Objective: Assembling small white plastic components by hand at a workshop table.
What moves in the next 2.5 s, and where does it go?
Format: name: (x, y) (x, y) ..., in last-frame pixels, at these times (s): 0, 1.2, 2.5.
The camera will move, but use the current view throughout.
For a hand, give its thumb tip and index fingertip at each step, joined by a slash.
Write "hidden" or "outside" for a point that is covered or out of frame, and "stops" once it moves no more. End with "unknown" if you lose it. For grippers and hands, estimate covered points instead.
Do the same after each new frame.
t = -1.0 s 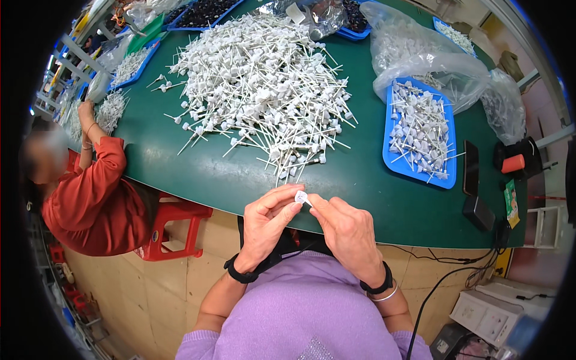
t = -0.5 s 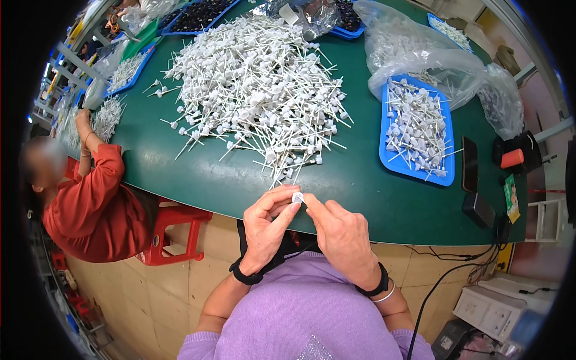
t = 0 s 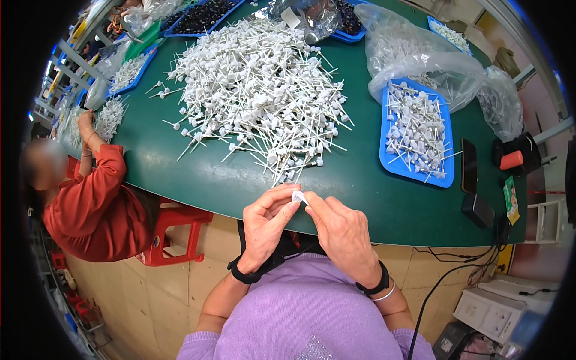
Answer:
left hand: (295, 206)/(296, 189) (294, 202)/(296, 188) (297, 192)/(296, 180)

